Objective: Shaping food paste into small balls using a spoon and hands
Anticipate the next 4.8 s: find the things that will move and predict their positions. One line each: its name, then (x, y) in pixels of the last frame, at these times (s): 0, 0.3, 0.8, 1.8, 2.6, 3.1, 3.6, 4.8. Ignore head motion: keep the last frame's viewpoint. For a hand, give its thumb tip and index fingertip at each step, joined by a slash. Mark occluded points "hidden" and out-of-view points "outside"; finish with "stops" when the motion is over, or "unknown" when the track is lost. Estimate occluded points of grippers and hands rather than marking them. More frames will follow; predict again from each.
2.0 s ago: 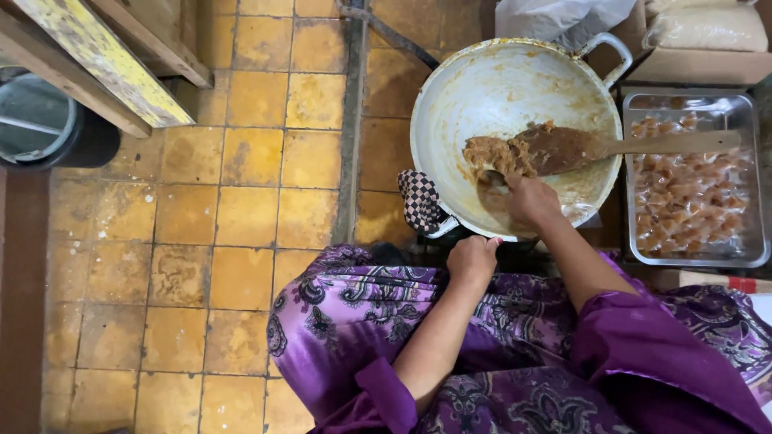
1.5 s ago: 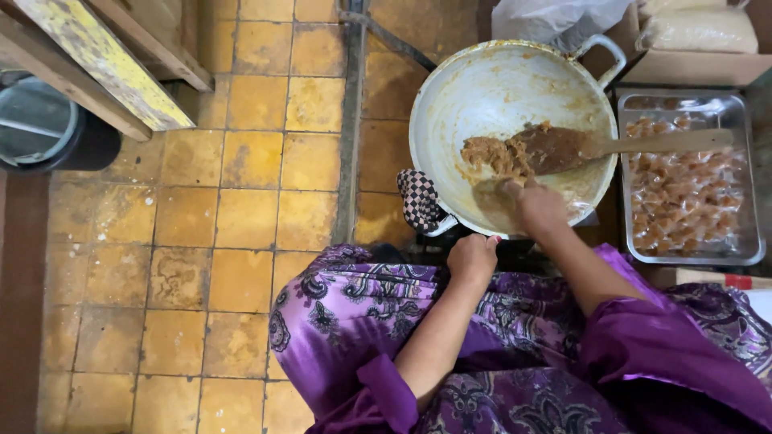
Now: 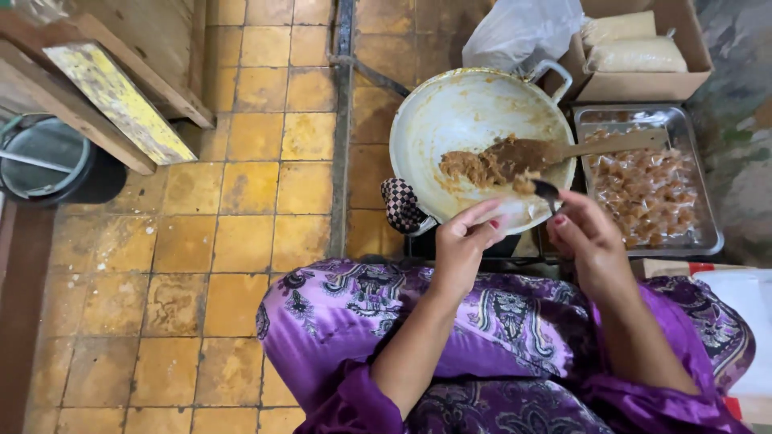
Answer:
metal spoon: (545, 192) (533, 218) (523, 225) (545, 171) (551, 200) stops
brown paste ball: (525, 184) (514, 206) (510, 213) (477, 205) (500, 222) (532, 234) (538, 232) (570, 262)
clear plastic wrapper: (507, 213) (501, 214) (500, 215) (506, 202) (497, 230) (532, 237) (556, 232) (585, 263)
left hand: (500, 222)/(498, 202) (503, 229)/(487, 189) (501, 232)/(486, 195) (473, 222)/(455, 194) (483, 214)/(484, 208) (509, 237)/(518, 226) (541, 246)/(538, 222) (569, 274)/(570, 246)
right hand: (558, 223)/(552, 196) (549, 243)/(548, 213) (534, 245)/(539, 219) (559, 194)/(558, 183) (520, 233)/(516, 216) (560, 243)/(543, 224) (568, 261)/(576, 228) (614, 275)/(626, 249)

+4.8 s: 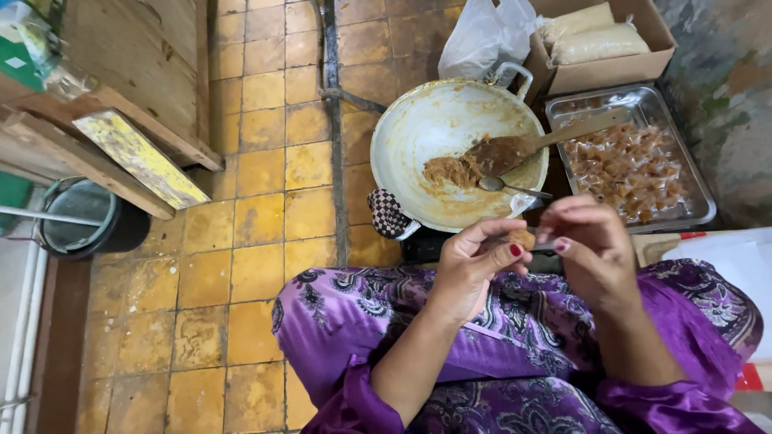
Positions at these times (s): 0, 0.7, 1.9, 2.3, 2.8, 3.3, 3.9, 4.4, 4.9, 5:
brown paste ball: (520, 240) (526, 255) (517, 247) (535, 215) (522, 208) (521, 210) (522, 211) (523, 217) (522, 218) (513, 215)
clear plastic wrapper: (533, 239) (526, 255) (522, 255) (538, 227) (526, 217) (521, 213) (521, 208) (523, 207) (525, 224) (513, 219)
left hand: (520, 250)/(522, 226) (522, 257)/(525, 239) (506, 236)/(510, 230) (522, 201)/(524, 198) (505, 196)/(507, 191) (507, 203)/(509, 191) (512, 213)/(510, 197) (517, 219)/(516, 204) (509, 211)/(518, 197) (493, 209)/(490, 189)
right hand: (559, 245)/(564, 219) (551, 254)/(487, 206) (534, 228)/(529, 231) (551, 195)/(546, 204) (540, 220)/(540, 191) (531, 215)/(533, 194) (535, 214)/(536, 202) (534, 218)/(532, 209) (554, 208)/(529, 179) (529, 211)/(520, 202)

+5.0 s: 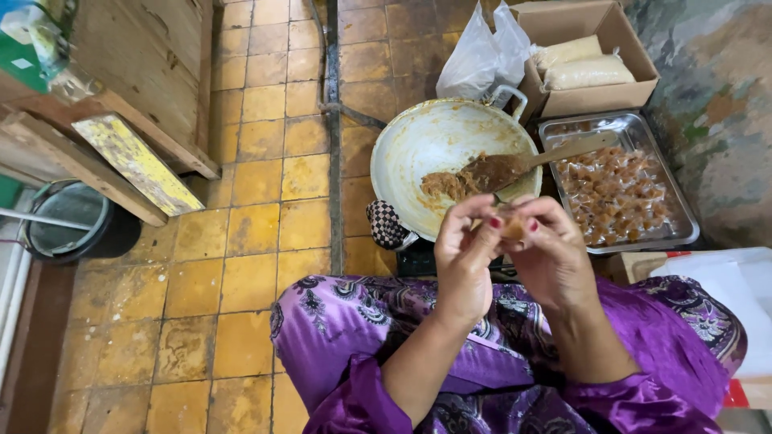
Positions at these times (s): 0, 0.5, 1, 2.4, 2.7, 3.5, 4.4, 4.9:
clear plastic wrapper: (513, 230) (520, 216) (519, 217) (506, 219) (505, 216) (522, 217) hidden hidden
left hand: (494, 220)/(491, 201) (517, 234)/(516, 218) (516, 236)/(514, 223) (494, 225)/(490, 207) (493, 228)/(490, 206) (508, 225)/(505, 211) (502, 217)/(494, 198) (491, 229)/(494, 215)
right hand: (528, 223)/(519, 214) (529, 233)/(526, 224) (529, 233)/(525, 226) (512, 220)/(511, 207) (519, 212)/(515, 213) (533, 225)/(526, 213) (612, 185)/(617, 185) (680, 294)/(706, 277)

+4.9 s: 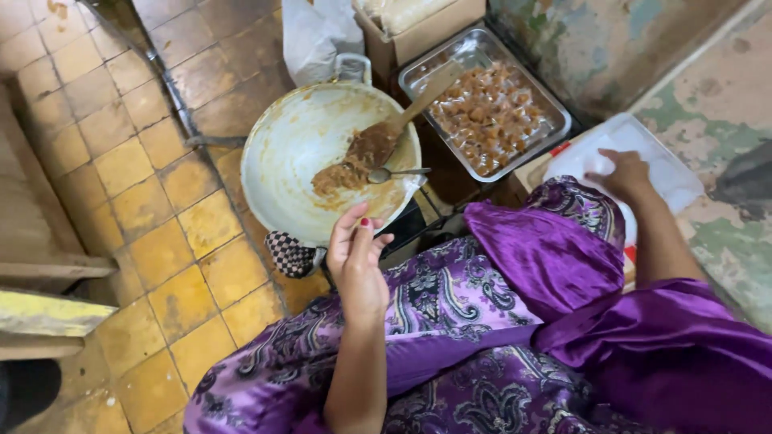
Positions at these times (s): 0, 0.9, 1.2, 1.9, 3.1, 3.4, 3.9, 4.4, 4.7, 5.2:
metal spoon: (393, 174) (393, 174) (393, 174) (393, 174) (380, 170) (349, 174) (342, 190) stops
left hand: (369, 224)/(366, 209) (378, 223)/(377, 211) (375, 225)/(375, 215) (376, 222)/(378, 209) (394, 253)/(396, 243) (373, 239)/(381, 245) (365, 242)/(371, 247) stops
right hand: (582, 175)/(598, 150) (582, 181)/(595, 163) (584, 179)/(596, 168) (632, 159)/(639, 162) (402, 169)/(402, 161) (377, 166)/(370, 168) (364, 196)/(356, 190) (357, 194)/(354, 181) (355, 196)/(357, 187) (357, 192)/(359, 187)

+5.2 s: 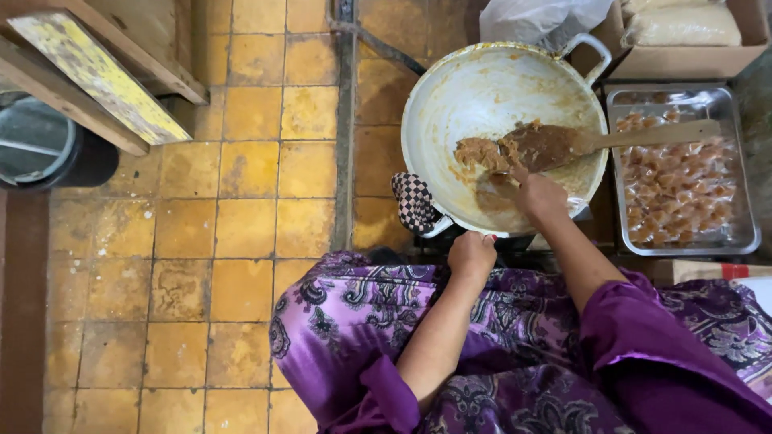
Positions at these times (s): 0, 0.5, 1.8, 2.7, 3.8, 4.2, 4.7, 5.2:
metal spoon: (503, 176) (511, 180) (513, 182) (520, 192) (592, 261) (594, 268) (615, 257) (588, 203)
brown paste ball: hidden hidden hidden (503, 184) (565, 228) (558, 233) (536, 230) (521, 219)
clear plastic wrapper: hidden hidden hidden hidden (557, 237) (554, 240) (554, 230) (547, 218)
left hand: (489, 238)/(485, 246) (489, 238)/(485, 247) (491, 235)/(487, 244) (507, 259)/(512, 245) (549, 256)/(538, 209) (544, 256)/(530, 207) (528, 244)/(510, 198) (509, 235)/(494, 194)
right hand: (514, 188)/(513, 181) (520, 194)/(516, 178) (524, 196)/(519, 184) (547, 203)/(532, 188) (582, 265)/(595, 237) (581, 268)/(597, 239) (597, 256)/(606, 230) (577, 205)/(567, 191)

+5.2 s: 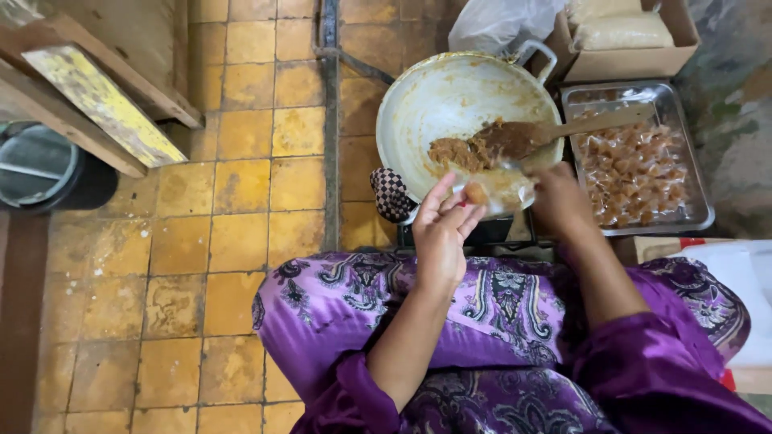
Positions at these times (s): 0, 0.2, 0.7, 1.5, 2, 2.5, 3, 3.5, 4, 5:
metal spoon: (533, 176) (503, 180) (533, 187) stops
brown paste ball: (475, 193) (475, 193) (492, 203) (515, 207) (513, 211) (545, 245) (544, 244) (541, 250) (545, 258) (535, 246)
clear plastic wrapper: (497, 190) (489, 195) (491, 213) (514, 207) (529, 207) (546, 227) (547, 244) (541, 250) (545, 258) (535, 260)
left hand: (465, 207)/(451, 173) (457, 199)/(452, 177) (473, 199)/(475, 189) (514, 223)/(514, 191) (510, 219)/(516, 197) (531, 241)/(531, 225) (540, 255)/(544, 228) (533, 253)/(537, 233) (548, 266)/(546, 237) (527, 238)/(533, 223)
right hand: (537, 191)/(527, 179) (518, 184)/(510, 168) (510, 209)/(505, 197) (540, 213)/(525, 180) (539, 216)/(539, 211) (549, 218)/(541, 209) (564, 252)/(554, 206) (578, 250)/(510, 198) (577, 253)/(512, 200) (557, 232)/(549, 232)

